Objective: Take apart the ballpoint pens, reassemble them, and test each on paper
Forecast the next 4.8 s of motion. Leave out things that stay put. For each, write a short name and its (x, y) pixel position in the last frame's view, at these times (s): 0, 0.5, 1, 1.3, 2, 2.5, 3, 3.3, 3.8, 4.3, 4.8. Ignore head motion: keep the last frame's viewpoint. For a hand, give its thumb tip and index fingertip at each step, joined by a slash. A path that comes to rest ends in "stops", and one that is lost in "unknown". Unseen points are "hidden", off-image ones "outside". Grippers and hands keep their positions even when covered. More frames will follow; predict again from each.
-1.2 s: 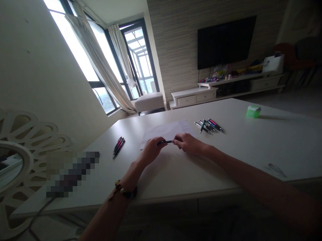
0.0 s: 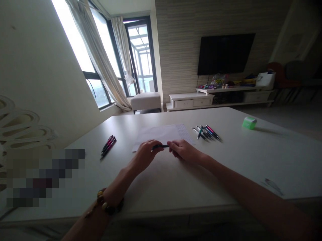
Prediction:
green ballpoint pen: (164, 146) (164, 147) (163, 147) (163, 147) (171, 132) (185, 130) (189, 127) (187, 128) (188, 127) (185, 129) (185, 127)
white sheet of paper: (162, 135) (162, 135) (162, 135) (162, 135) (162, 135) (163, 154) (169, 166) stops
left hand: (164, 149)/(164, 148) (164, 150)/(165, 149) (164, 150)/(165, 149) (164, 151)/(165, 150) (160, 145)/(158, 133) (160, 151)/(160, 143) (165, 160)/(165, 152) (166, 162)/(166, 152) stops
right hand: (168, 144)/(172, 154) (168, 142)/(172, 155) (167, 144)/(172, 156) (166, 149)/(169, 154) (175, 138)/(175, 141) (182, 133)/(183, 125) (184, 131)/(196, 115) (183, 133)/(193, 116) (184, 133)/(194, 115) (183, 135)/(188, 115) (181, 135)/(183, 127)

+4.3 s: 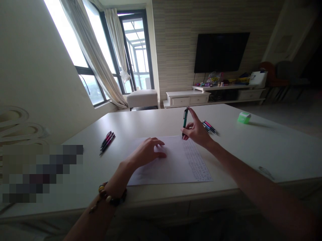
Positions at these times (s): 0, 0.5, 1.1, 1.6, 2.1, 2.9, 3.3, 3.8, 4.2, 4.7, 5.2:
green ballpoint pen: (185, 123) (184, 121) (192, 129) (194, 129) (193, 128) (187, 130) (207, 123) hidden hidden hidden hidden
white sheet of paper: (170, 159) (170, 159) (170, 159) (170, 159) (170, 159) (162, 150) (161, 143) (160, 138) stops
teal ballpoint pen: (198, 126) (198, 126) (198, 126) (198, 126) (198, 126) (198, 126) (198, 126) (195, 129) (190, 130) (188, 129) (189, 128)
left hand: (166, 155)/(165, 146) (167, 155)/(165, 146) (166, 155)/(166, 147) (167, 155)/(166, 147) (167, 155)/(165, 147) (167, 159)/(164, 141) (159, 147)/(159, 147) (163, 151)/(163, 143) (165, 148)/(167, 144) stops
right hand: (182, 129)/(187, 110) (181, 129)/(183, 121) (179, 130)/(179, 139) (185, 135)/(183, 138) (185, 135)/(183, 139) (183, 131)/(182, 120) (203, 122)/(205, 118) (196, 126)/(201, 128) (201, 129)/(201, 127) (193, 128)/(191, 125) (191, 132)/(191, 131)

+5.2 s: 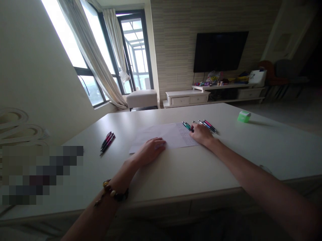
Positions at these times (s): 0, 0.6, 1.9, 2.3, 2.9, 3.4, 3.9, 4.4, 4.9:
teal ballpoint pen: (189, 127) (194, 126) hidden (195, 127) stops
pink pen barrel: (110, 142) (110, 142) hidden (149, 130) (162, 138) (162, 138) (159, 141) stops
black pen grip section: hidden hidden hidden (161, 137) (171, 133) (170, 134) (168, 139) stops
right hand: (191, 132)/(191, 131) (196, 129)/(199, 130) (192, 122)/(194, 127) (171, 130)/(168, 142) (172, 126)/(179, 137) (172, 127)/(179, 136) (171, 137)/(174, 143) (171, 138)/(174, 141) (171, 138)/(174, 140)

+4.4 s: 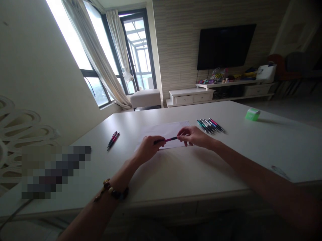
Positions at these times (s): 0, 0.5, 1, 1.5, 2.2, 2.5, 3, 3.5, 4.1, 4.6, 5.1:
pink pen barrel: (164, 141) (164, 140) (162, 139) (161, 138) (161, 143) (159, 142) (158, 140) (162, 144) (159, 140) (162, 149) (162, 149)
black pen grip section: (174, 138) (175, 138) (178, 130) (183, 143) (182, 146) stops
thin ink refill: hidden hidden (171, 134) (173, 131) (171, 141) (171, 139) (170, 136) (175, 143) (191, 148) (189, 150) (189, 150)
left hand: (165, 143)/(167, 144) (165, 143)/(167, 143) (164, 140)/(166, 142) (163, 139)/(164, 142) (170, 143)/(170, 144) (167, 141)/(167, 144) (165, 140)/(165, 143) (170, 144)/(171, 147) (166, 140)/(167, 139) (164, 138)/(165, 135) (114, 132)/(119, 129)
right hand: (177, 137)/(179, 140) (177, 137)/(179, 139) (182, 127)/(182, 127) (180, 136)/(184, 139) (173, 140)/(174, 141) (176, 136)/(177, 138) (184, 141)/(183, 140) (174, 146)/(171, 146) (195, 146)/(191, 146) (194, 137)/(190, 135) (220, 110)/(220, 108)

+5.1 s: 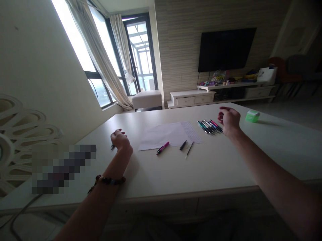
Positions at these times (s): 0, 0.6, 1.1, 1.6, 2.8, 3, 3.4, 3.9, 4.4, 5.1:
pink pen barrel: (163, 148) (164, 147) (165, 142) (166, 141) (162, 138) (160, 136) (161, 139) stops
black pen grip section: (183, 145) (183, 145) (183, 145) (183, 145) (183, 145) (183, 145) (183, 145) (183, 145) (181, 146) (182, 134)
thin ink refill: (190, 149) (190, 150) (183, 142) (181, 137) (172, 131) (169, 129) (171, 134) (173, 137) stops
left hand: (118, 131)/(122, 129) (169, 147)/(161, 145) (167, 142)/(164, 145) (168, 141)/(164, 143) (166, 137)/(168, 140) (162, 134)/(165, 138) (165, 138)/(167, 142) stops
right hand: (220, 111)/(220, 109) (194, 146)/(192, 144) (190, 141)/(190, 142) (187, 137)/(188, 137) (181, 140)/(180, 136) (190, 144)/(189, 143) (186, 141)/(185, 142) (183, 135)/(181, 135) (180, 146)/(176, 137) (185, 135)/(185, 135)

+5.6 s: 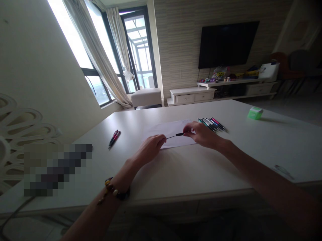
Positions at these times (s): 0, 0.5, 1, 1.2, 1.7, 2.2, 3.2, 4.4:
black pen grip section: (180, 135) (179, 135) (172, 139) (172, 140) (174, 140) (172, 138) stops
right hand: (184, 135)/(183, 135) (184, 136)/(182, 135) (176, 140)/(174, 139) (176, 141)/(174, 140) (174, 137)/(174, 139) (176, 135)/(179, 145) stops

